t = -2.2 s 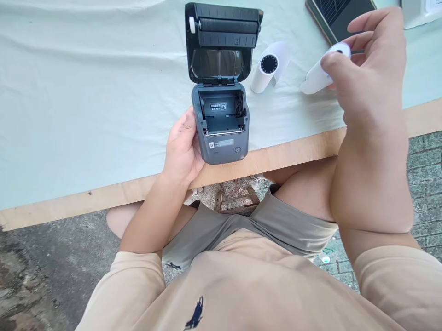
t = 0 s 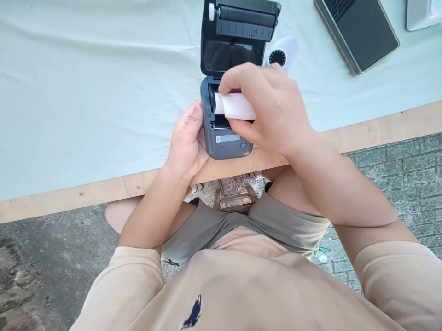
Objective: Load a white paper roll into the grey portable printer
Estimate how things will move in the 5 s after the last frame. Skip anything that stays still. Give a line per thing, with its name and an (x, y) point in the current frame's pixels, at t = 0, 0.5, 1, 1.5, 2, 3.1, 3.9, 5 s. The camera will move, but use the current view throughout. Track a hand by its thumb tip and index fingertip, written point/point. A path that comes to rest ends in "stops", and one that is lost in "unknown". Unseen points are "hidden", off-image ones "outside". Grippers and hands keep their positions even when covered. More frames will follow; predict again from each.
grey portable printer: (227, 96) (226, 94) (227, 95) (222, 94) (222, 95) (230, 113) (225, 114) (227, 113)
white paper roll with small core: (235, 106) (230, 112) (229, 116) (224, 112) (223, 112) (234, 140) stops
left hand: (198, 99)/(218, 98) (198, 98)/(219, 99) (196, 101)/(215, 105) (194, 100)/(210, 105) (200, 101)/(214, 103) (226, 128)/(222, 112) (216, 114)/(219, 107) (231, 130)/(219, 105)
right hand: (228, 101)/(221, 95) (238, 110)/(233, 117) (227, 145)/(229, 146) (224, 156)/(216, 148) (227, 163)/(208, 145) (252, 114)/(244, 105) (237, 122)/(237, 75) (226, 145)/(227, 80)

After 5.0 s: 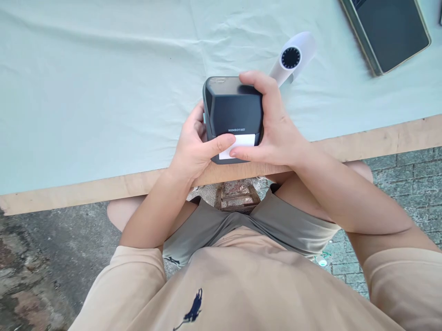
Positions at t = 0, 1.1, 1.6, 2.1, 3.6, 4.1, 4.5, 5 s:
grey portable printer: (233, 116) (233, 116) (240, 101) (236, 94) stops
white paper roll with small core: (238, 145) (234, 147) (240, 120) (237, 117) (357, 39) (334, 57) (333, 63) hidden
left hand: (237, 136)/(225, 106) (200, 103)/(222, 102) (205, 106)/(224, 100) (204, 102)/(223, 104) (199, 100)/(222, 99) stops
right hand: (231, 149)/(235, 80) (236, 140)/(236, 81) (282, 51)/(263, 42) (239, 105)/(253, 106) (323, 52)/(346, 43) (322, 89)/(359, 13) (325, 87)/(327, 58) (289, 81)/(276, 36)

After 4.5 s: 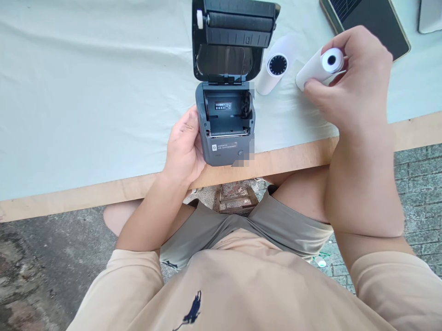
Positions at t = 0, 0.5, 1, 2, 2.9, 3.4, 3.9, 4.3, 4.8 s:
grey portable printer: (225, 101) (226, 102) (225, 102) (224, 101) (224, 100) (226, 105) (225, 120) stops
thin white paper roll with wide black core: (273, 72) (273, 72) (274, 78) (231, 112) (227, 122) (228, 123) (231, 148) (230, 151) (228, 148)
left hand: (191, 108)/(214, 104) (192, 108)/(215, 105) (193, 107)/(216, 105) (193, 106)/(214, 105) (224, 135)/(215, 107) (222, 133)/(217, 110) (214, 123)/(217, 108) (212, 122)/(219, 112) (206, 117)/(221, 109)
right hand: (314, 91)/(315, 64) (279, 86)/(264, 45) (274, 90)/(272, 64) (238, 105)/(234, 104) (237, 148)/(239, 135) (263, 95)/(249, 51) (234, 120)/(231, 84) (231, 131)/(228, 83) (225, 149)/(224, 80)

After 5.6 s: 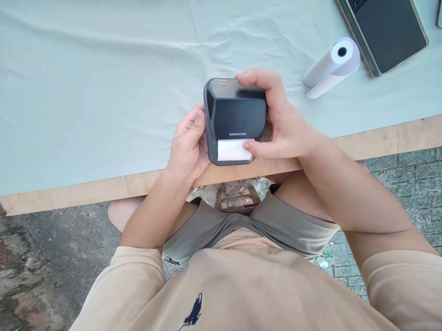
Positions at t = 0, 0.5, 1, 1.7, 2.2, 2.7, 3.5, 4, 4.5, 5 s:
grey portable printer: (235, 118) (242, 98) (237, 99) (236, 98) (230, 98) stops
white paper roll with small core: (330, 65) (330, 65) (330, 65) (330, 65) (330, 65) (330, 65) (330, 65) (330, 61) (282, 95) (236, 112)
thin white paper roll with wide black core: (234, 150) (243, 122) (240, 116) (239, 120) hidden (298, 61) (302, 55) (304, 59) stops
left hand: (203, 106)/(221, 111) (207, 107)/(225, 108) (206, 107)/(223, 104) (205, 104)/(222, 108) (199, 103)/(217, 103) (199, 103)/(220, 101) (201, 103)/(225, 98) (201, 102)/(226, 98) (201, 102)/(220, 102) (201, 102)/(218, 102)
right hand: (244, 142)/(235, 84) (304, 23)/(268, 44) (233, 101)/(245, 110) (250, 110)/(241, 111) (294, 91)/(270, 78) unknown

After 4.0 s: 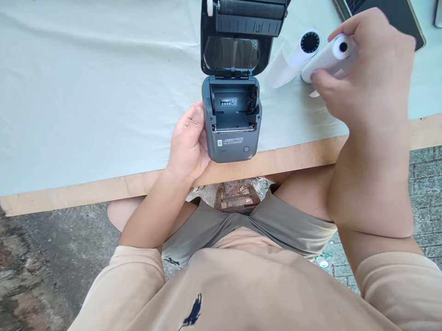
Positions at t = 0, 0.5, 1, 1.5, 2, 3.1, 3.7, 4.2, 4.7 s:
grey portable printer: (231, 97) (230, 97) (230, 95) (231, 94) (229, 94) (229, 116) (233, 118) stops
white paper roll with small core: (328, 60) (279, 93) (234, 111) (231, 114) (229, 113) (232, 148) stops
left hand: (200, 101)/(224, 98) (199, 101)/(219, 102) (200, 101)/(217, 102) (200, 102)/(215, 103) (228, 133)/(216, 104) (213, 122)/(219, 105) (201, 104)/(226, 104) (196, 101)/(219, 109) (200, 101)/(220, 106)
right hand: (320, 80)/(329, 36) (255, 107)/(250, 59) (245, 101)/(238, 103) (229, 146)/(236, 151) (231, 146)/(239, 149) (236, 124)/(242, 70) (233, 125)/(239, 76) (234, 135)/(238, 74) (235, 143)/(235, 74)

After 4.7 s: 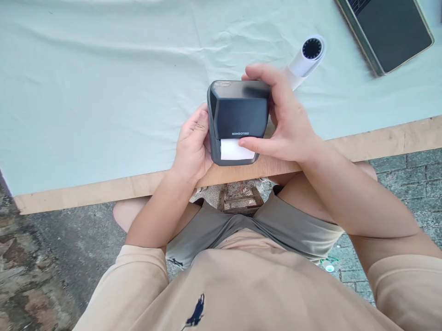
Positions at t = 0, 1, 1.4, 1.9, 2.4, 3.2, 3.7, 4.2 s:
grey portable printer: (238, 120) (236, 98) stops
white paper roll with small core: (237, 149) (239, 120) (237, 122) hidden (362, 37) (339, 49) stops
right hand: (238, 145)/(238, 77) (245, 115)/(245, 115) (254, 111)/(252, 117) (321, 71)/(297, 75) (338, 50)/(351, 27) unknown

